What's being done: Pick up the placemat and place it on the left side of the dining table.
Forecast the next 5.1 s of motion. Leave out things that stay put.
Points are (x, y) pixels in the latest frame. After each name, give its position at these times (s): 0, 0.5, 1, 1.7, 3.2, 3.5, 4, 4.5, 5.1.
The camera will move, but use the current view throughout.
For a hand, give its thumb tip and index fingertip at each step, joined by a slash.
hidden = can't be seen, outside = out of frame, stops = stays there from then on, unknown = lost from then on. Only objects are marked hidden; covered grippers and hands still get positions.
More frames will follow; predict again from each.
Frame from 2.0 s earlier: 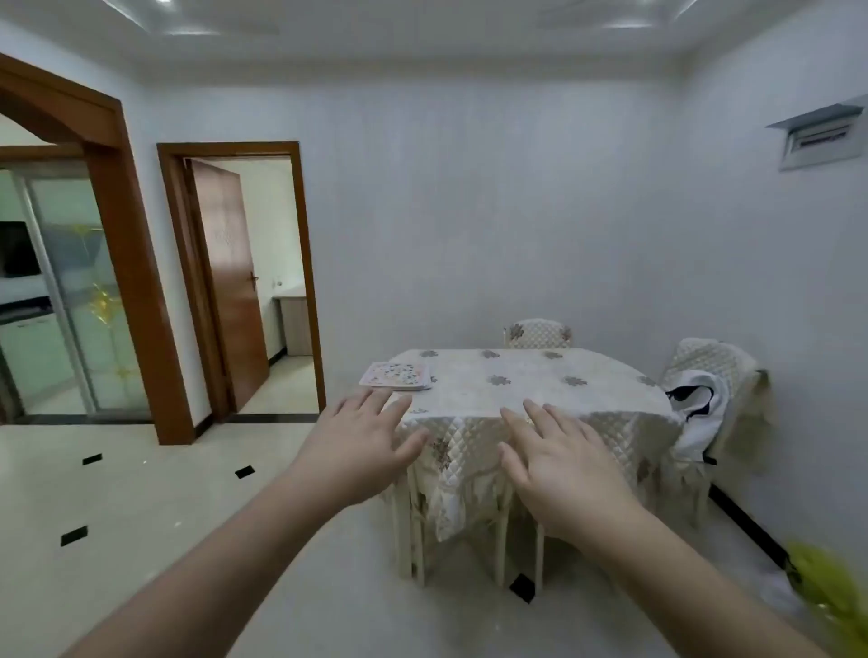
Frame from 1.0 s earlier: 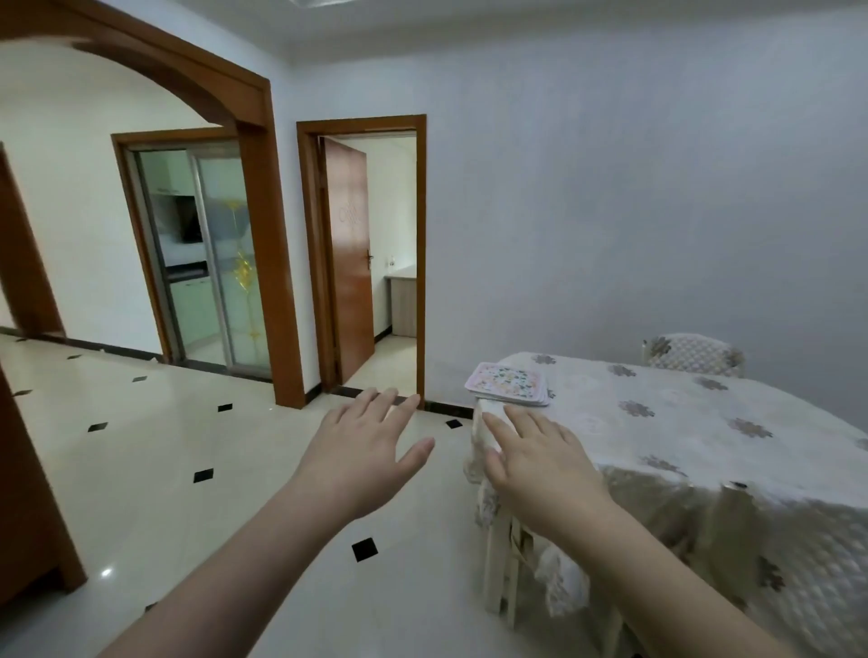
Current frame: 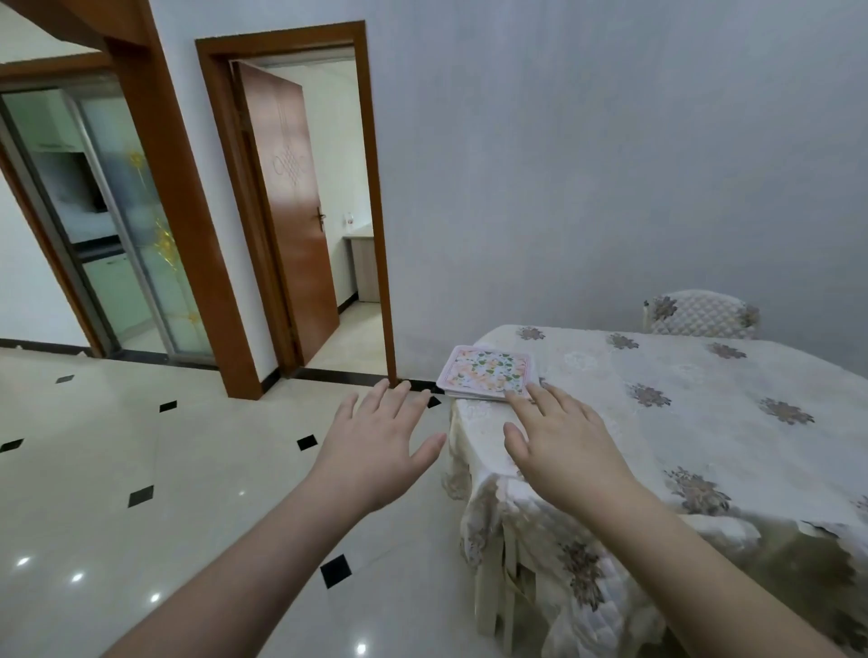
left hand: (441, 427)/(426, 380) (378, 370)/(369, 343) (310, 341)/(309, 324) (371, 303)/(368, 291) (432, 313)/(440, 309) (460, 335)/(472, 326) (479, 360)/(494, 356) (472, 356)/(487, 362) (474, 351)/(492, 357)
right hand: (508, 418)/(507, 382) (410, 369)/(413, 345) (327, 340)/(333, 322) (384, 310)/(389, 293) (438, 333)/(450, 323) (459, 342)/(475, 342) (471, 371)/(486, 377) (471, 368)/(491, 373) (464, 374)/(491, 385)

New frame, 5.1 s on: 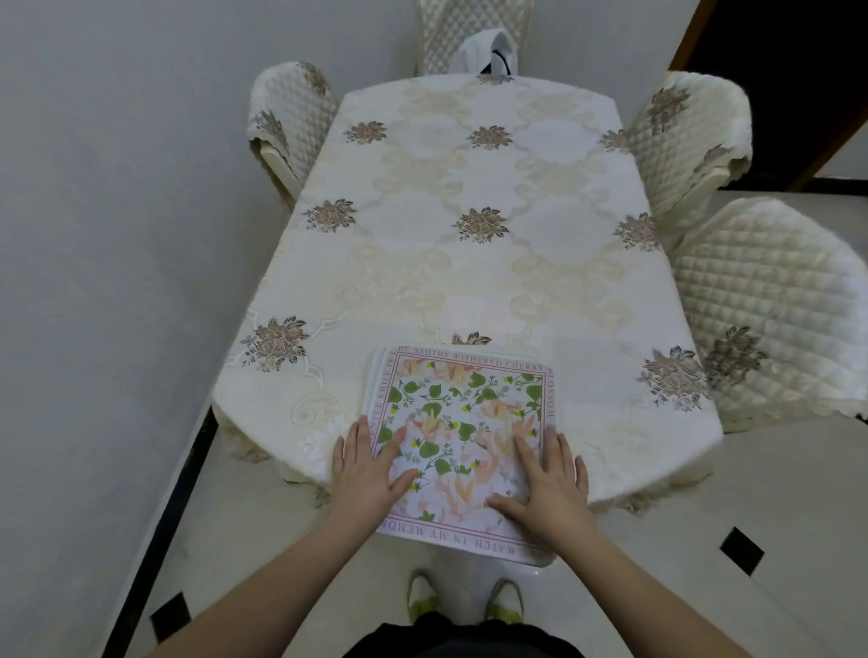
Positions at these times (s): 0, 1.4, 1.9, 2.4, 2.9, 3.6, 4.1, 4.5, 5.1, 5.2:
green-leaf floral placemat: (461, 446) (440, 452) (305, 534) outside outside (44, 471) outside (19, 364) (166, 280) (181, 271)
left hand: (413, 464)/(399, 423) (353, 482)/(327, 438) (197, 613)/(144, 572) outside outside outside outside outside (95, 260)/(94, 236) (114, 248)/(115, 223)
right hand: (486, 492)/(520, 429) (520, 424)/(522, 373) (384, 477)/(383, 416) outside/(60, 613) (112, 581)/(77, 526) (122, 411)/(104, 365) (45, 372)/(41, 323) (80, 339)/(85, 291) (216, 282)/(247, 254) (230, 276)/(262, 251)

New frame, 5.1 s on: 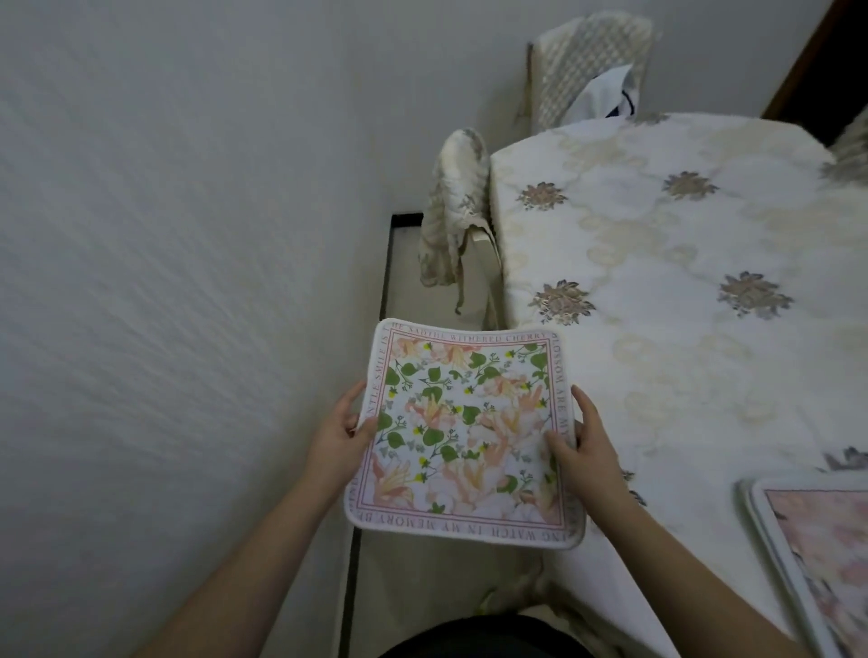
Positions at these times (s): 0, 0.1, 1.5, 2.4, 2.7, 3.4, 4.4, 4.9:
green-leaf floral placemat: (465, 429) (478, 414) (611, 418) (625, 404) (620, 401) (605, 402) (614, 394) (614, 394)
left hand: (384, 417)/(367, 382) (400, 396)/(386, 361) (581, 344)/(606, 324) (610, 335)/(634, 318) (598, 330)/(626, 322) (583, 332)/(612, 330) (640, 345)/(667, 344) (649, 368)/(681, 368)
right hand: (545, 429)/(568, 386) (559, 419)/(586, 379) (653, 495)/(715, 511) (656, 476)/(708, 488) (649, 478)/(683, 489) (630, 487)/(637, 480) (672, 411)/(702, 416) (655, 379)/(692, 382)

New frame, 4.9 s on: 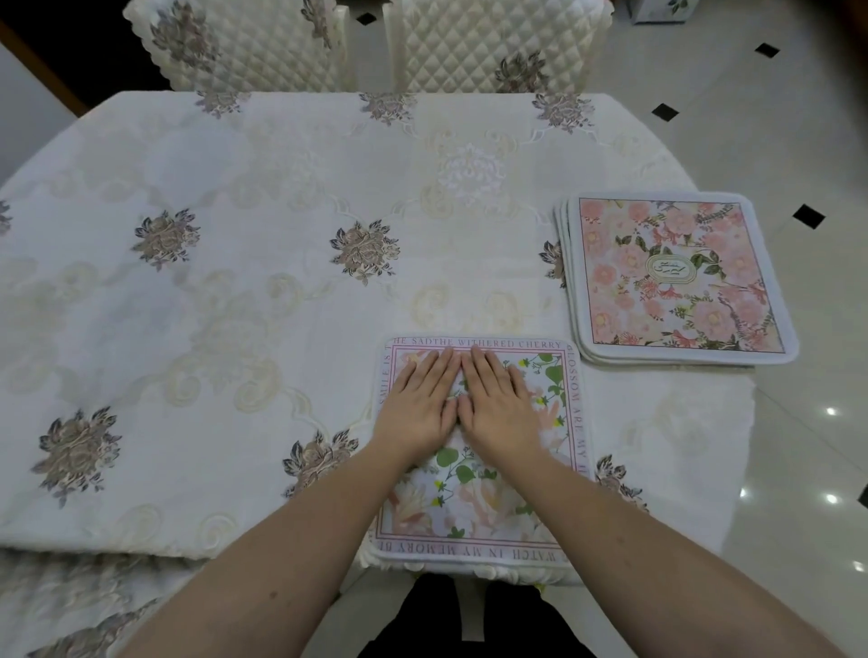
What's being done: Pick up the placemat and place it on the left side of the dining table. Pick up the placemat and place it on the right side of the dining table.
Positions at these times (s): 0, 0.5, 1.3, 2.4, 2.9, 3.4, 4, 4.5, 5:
left hand: (453, 396)/(451, 357) (437, 381)/(426, 337) (463, 448)/(455, 404) (418, 503)/(413, 443) (444, 471)/(435, 418) (615, 494)/(617, 434) outside outside outside
right hand: (464, 392)/(469, 354) (500, 384)/(517, 343) (488, 453)/(497, 408) (540, 493)/(556, 444) (553, 497)/(570, 449) (714, 547)/(748, 500) outside outside outside

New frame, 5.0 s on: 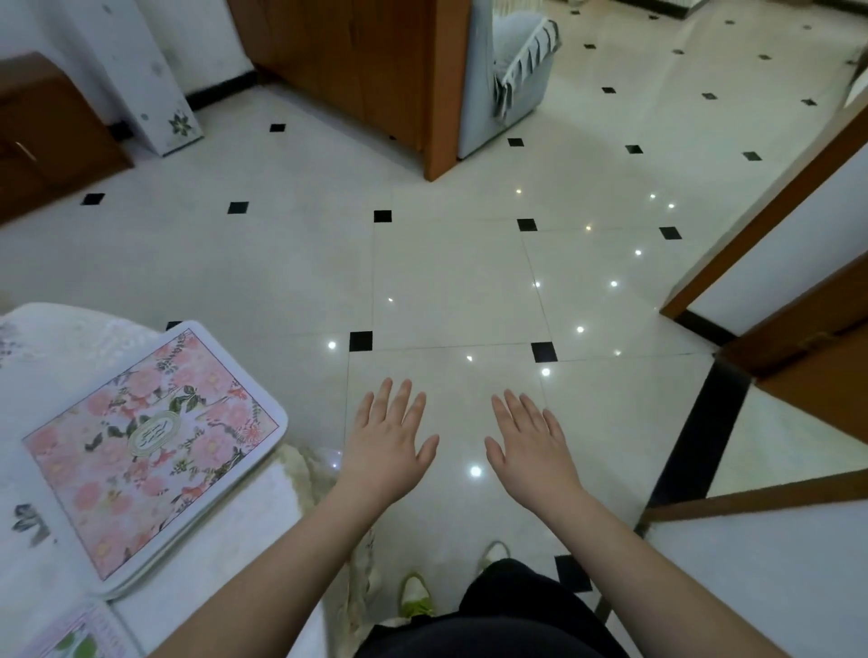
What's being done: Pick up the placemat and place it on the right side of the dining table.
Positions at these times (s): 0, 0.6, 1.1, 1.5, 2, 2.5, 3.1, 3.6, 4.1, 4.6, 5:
pink rose placemat: (155, 445) (155, 445) (155, 445) (155, 445) (155, 445) (155, 445) (155, 445) (155, 445) (156, 416) (172, 403) (156, 366)
left hand: (434, 429)/(418, 382) (456, 344)/(437, 315) (401, 306)/(377, 284) (295, 298)/(271, 286) (194, 334)/(159, 335) (169, 395)/(126, 419) (227, 435)/(185, 481) (232, 432)/(190, 487) (202, 433)/(160, 480) (191, 449)/(168, 486) (178, 418)/(125, 459)
right hand: (490, 431)/(499, 388) (510, 332)/(508, 302) (447, 288)/(439, 262) (344, 258)/(334, 235) (222, 278)/(200, 263) (144, 341)/(108, 345) (159, 387)/(111, 401) (163, 388)/(112, 398) (122, 374)/(69, 368) (146, 348)/(104, 362) (144, 307)/(99, 310)

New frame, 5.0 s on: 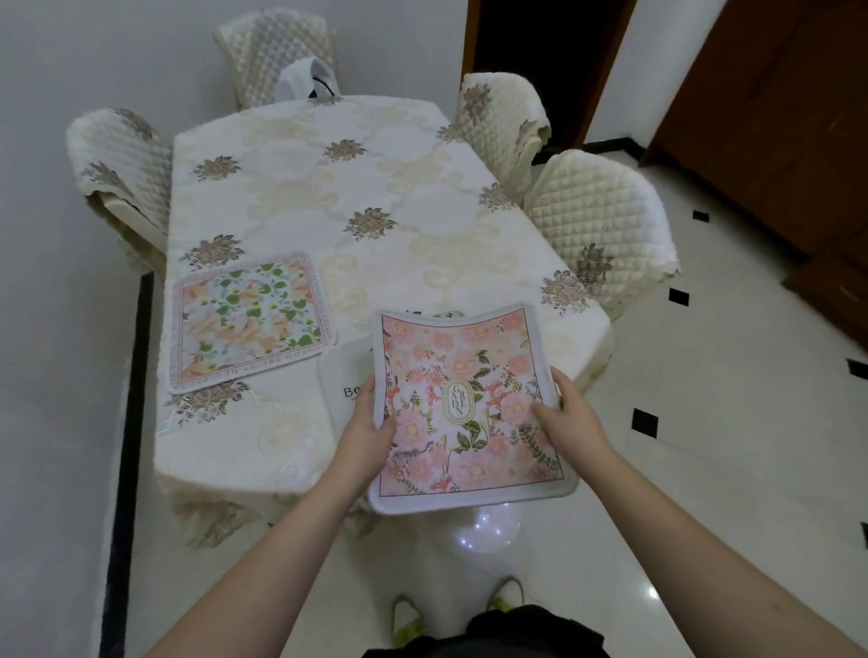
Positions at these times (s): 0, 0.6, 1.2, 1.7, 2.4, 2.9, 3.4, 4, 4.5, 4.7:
pink rose placemat: (462, 404) (643, 401) (806, 409) (771, 324) (798, 258) (814, 225) (753, 188) (685, 156) (642, 135) (622, 135)
left hand: (394, 413)/(376, 373) (558, 384)/(543, 334) (712, 373)/(712, 321) (690, 302)/(685, 257) (730, 243)/(726, 205) (761, 211)/(748, 177) (706, 181)/(694, 151) (639, 162)/(627, 134) (612, 151)/(590, 130) (599, 159)/(579, 137)
right hand: (537, 404)/(540, 368) (738, 436)/(752, 395) outside (862, 358)/outside outside outside (809, 200)/(813, 179) (733, 156)/(735, 133) (673, 125)/(675, 100) (644, 121)/(644, 95)

